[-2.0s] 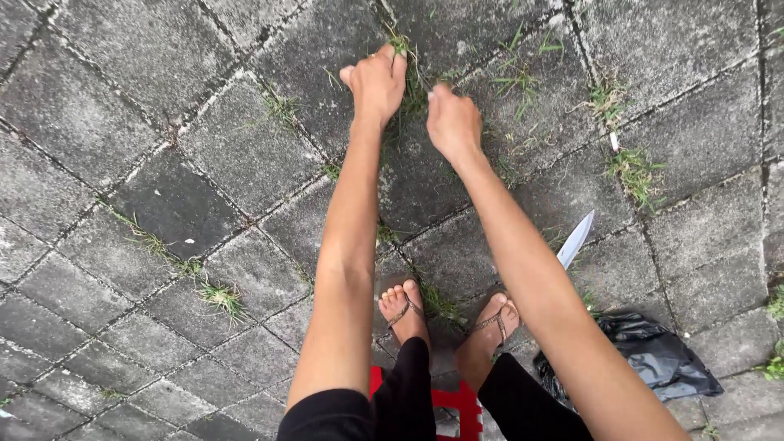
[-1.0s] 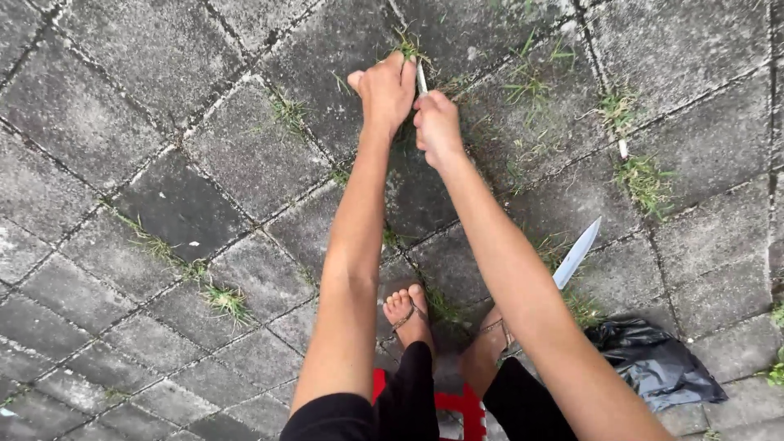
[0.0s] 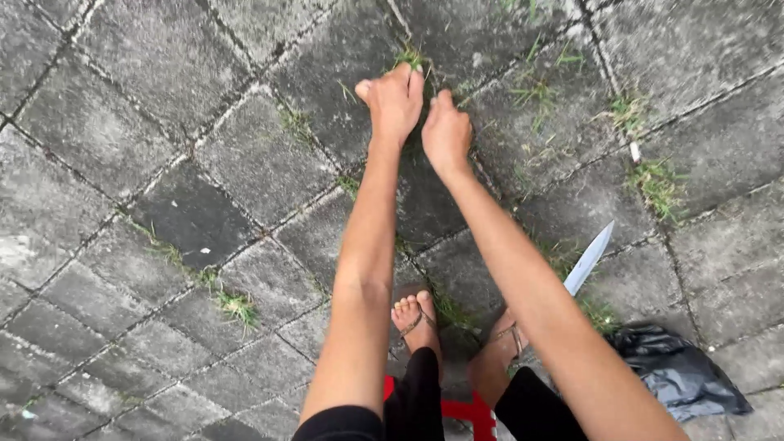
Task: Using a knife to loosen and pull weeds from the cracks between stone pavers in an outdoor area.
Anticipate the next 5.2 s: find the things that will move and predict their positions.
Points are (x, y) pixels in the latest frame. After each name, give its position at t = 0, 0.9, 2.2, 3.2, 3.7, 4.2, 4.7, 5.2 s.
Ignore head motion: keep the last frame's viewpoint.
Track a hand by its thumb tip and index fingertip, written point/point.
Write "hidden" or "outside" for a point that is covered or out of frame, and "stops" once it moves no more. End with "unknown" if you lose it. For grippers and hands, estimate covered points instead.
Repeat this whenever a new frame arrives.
large clump of grass weeds: (413, 65) (412, 64) (412, 68) (340, 98) stops
left hand: (414, 69)/(409, 92) (411, 70)/(409, 95) (408, 80)/(409, 105) (423, 52)/(403, 61) (411, 49)/(409, 67) (410, 54)/(405, 72) (409, 57)/(404, 78) (407, 58)/(405, 80)
right hand: (437, 101)/(438, 105) (417, 105)/(414, 115) (438, 90)/(441, 107) (438, 92)/(431, 105) (427, 91)/(419, 102) (428, 90)/(423, 100) (429, 94)/(431, 94) (429, 92)/(421, 105)

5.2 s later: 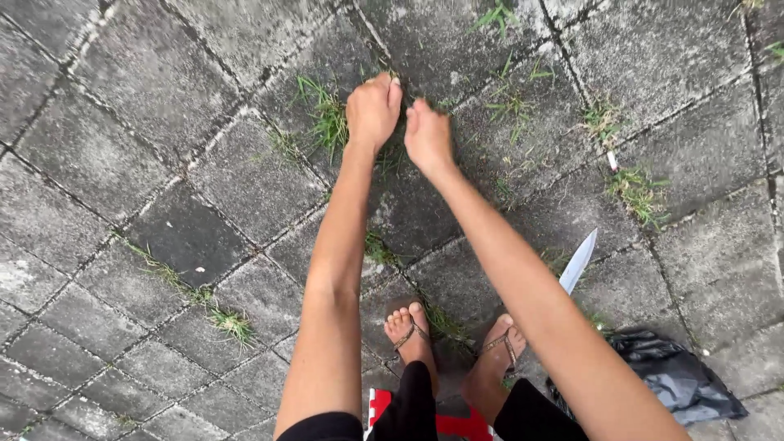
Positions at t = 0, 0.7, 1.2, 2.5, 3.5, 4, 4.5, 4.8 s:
small knife with red handle: (428, 116) (446, 129) (420, 104) hidden (674, 273) (669, 265) (616, 181) (623, 153)
large clump of grass weeds: (328, 120) (328, 120) (305, 131) (317, 137) stops
left hand: (389, 81)/(389, 102) (397, 99)/(358, 59) (352, 101)/(340, 106) (407, 113)/(405, 112) (474, 230)/(470, 206) (474, 251)/(473, 230) (554, 167)/(565, 155) (558, 130)/(594, 93)
right hand: (412, 112)/(405, 125) (450, 136)/(448, 150) (429, 110)/(428, 128) (453, 135)/(451, 147) (670, 292)/(654, 276) (666, 283)/(655, 267) (620, 196)/(604, 191) (628, 158)/(616, 168)

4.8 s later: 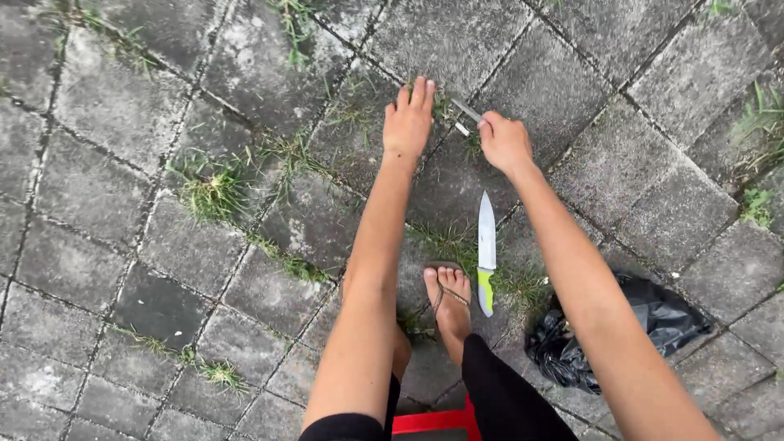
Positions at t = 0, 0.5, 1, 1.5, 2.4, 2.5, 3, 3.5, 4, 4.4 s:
small knife with red handle: (478, 119) (473, 132) (435, 153) (434, 138) (441, 146) (442, 146) (433, 148) (459, 131) (457, 162) (450, 156)
small tuft of grass weeds: (441, 108) (436, 107) (438, 110) (427, 68) (368, 89) stops
left hand: (418, 120)/(430, 80) (431, 123)/(423, 119) (433, 125)/(425, 128) (430, 52)/(420, 75) (426, 115)/(428, 108) (416, 124)/(423, 108) (427, 120)/(424, 116) (430, 110)/(432, 115) (430, 125)/(438, 116) (430, 125)/(436, 114)
right hand: (482, 122)/(480, 133) (469, 143)/(467, 145) (438, 156)/(430, 163) (436, 153)/(428, 154) (444, 153)/(439, 160) (447, 153)/(435, 158) (435, 157)/(429, 163) (461, 135)/(462, 137) (459, 172)/(450, 175) (450, 165)/(444, 169)

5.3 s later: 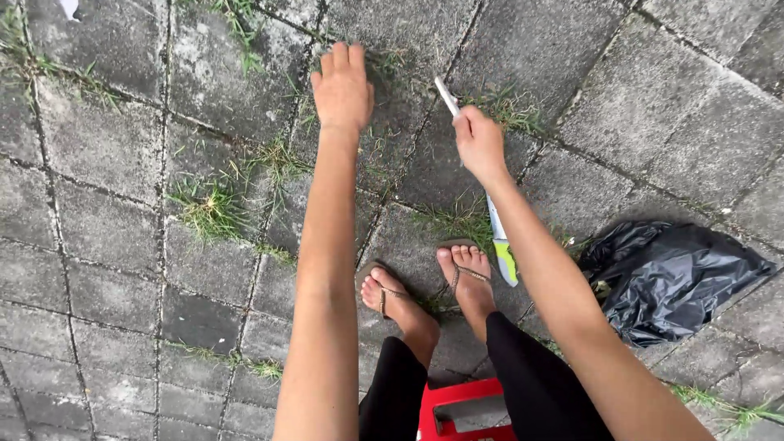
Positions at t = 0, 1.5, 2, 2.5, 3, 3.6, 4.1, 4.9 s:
small knife with red handle: (454, 109) (425, 119) (439, 118) (432, 113) (431, 113) (428, 117) (439, 106) (439, 105)
left hand: (366, 86)/(354, 47) (431, 90)/(401, 68) (404, 90)/(408, 66) (399, 89)/(409, 78) (371, 47)/(371, 52) (405, 90)/(409, 80) (395, 90)/(401, 77) (404, 88)/(403, 86)
right hand: (459, 116)/(454, 128) (431, 126)/(420, 132) (443, 126)/(442, 139) (436, 120)/(434, 129) (435, 123)/(427, 131) (431, 123)/(431, 135) (443, 110)/(440, 116) (443, 113)/(442, 124)

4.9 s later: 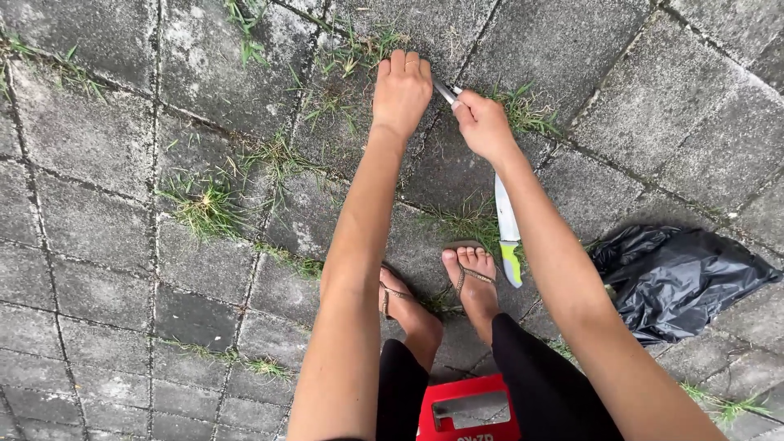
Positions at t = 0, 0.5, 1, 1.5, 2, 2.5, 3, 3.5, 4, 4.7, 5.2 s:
small knife with red handle: (452, 99) (451, 100) (437, 111) (431, 108) (431, 110) (454, 20) (455, 57) (420, 102) (356, 158) (349, 173) (326, 170)
large clump of grass weeds: (206, 207) (206, 207) (206, 207) (206, 207) (206, 207) (206, 207) (206, 207) (206, 207) (187, 226) (181, 226) (181, 226)
small tuft of grass weeds: (347, 56) (347, 56) (347, 56) (347, 56) (347, 56) (313, 92) (290, 116) (233, 154) stops
left hand: (414, 80)/(414, 77) (404, 83)/(414, 72) (407, 84)/(411, 79) (411, 73)/(409, 73) (397, 84)/(409, 80) (361, 29)/outside (319, 121)/(318, 109) (322, 183)/(310, 149) (266, 207)/(219, 201) (274, 166)/(276, 161) (282, 155)/(282, 157)
right hand: (455, 108)/(454, 120) (459, 108)/(451, 123) (439, 121)/(438, 134) (430, 114)/(428, 125) (435, 119)/(426, 128) (458, 27)/(450, 36) (459, 83)/(451, 52) (425, 128)/(419, 98) (374, 173)/(352, 154) (356, 180)/(351, 176) (331, 176)/(328, 172)

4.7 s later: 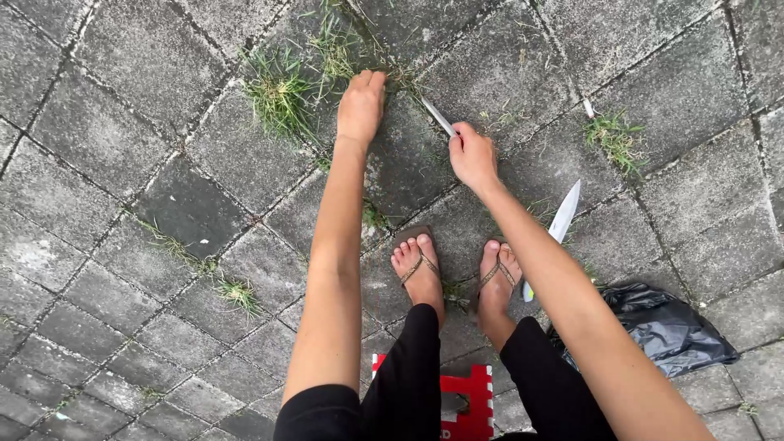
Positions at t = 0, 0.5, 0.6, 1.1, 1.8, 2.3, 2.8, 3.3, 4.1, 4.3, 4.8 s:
small knife with red handle: (448, 129) (426, 116) (422, 113) (416, 104) (417, 104) (411, 104) (421, 107) stops
left hand: (378, 88)/(382, 84) (390, 81)/(388, 84) (386, 79)/(390, 86) (386, 78)/(393, 76) (407, 95)/(392, 75) (392, 78)/(393, 77) (390, 79)/(390, 72) (395, 77)/(399, 71) (393, 76)/(396, 74) stops
right hand: (453, 137)/(446, 132) (429, 123)/(425, 119) (424, 124)/(416, 125) (419, 115)/(409, 120) (422, 112)/(417, 122) (411, 112)/(406, 119) (426, 114)/(424, 127) (421, 113)/(421, 118) (418, 107)/(417, 115) (423, 119)/(419, 127) (422, 113)/(420, 122)

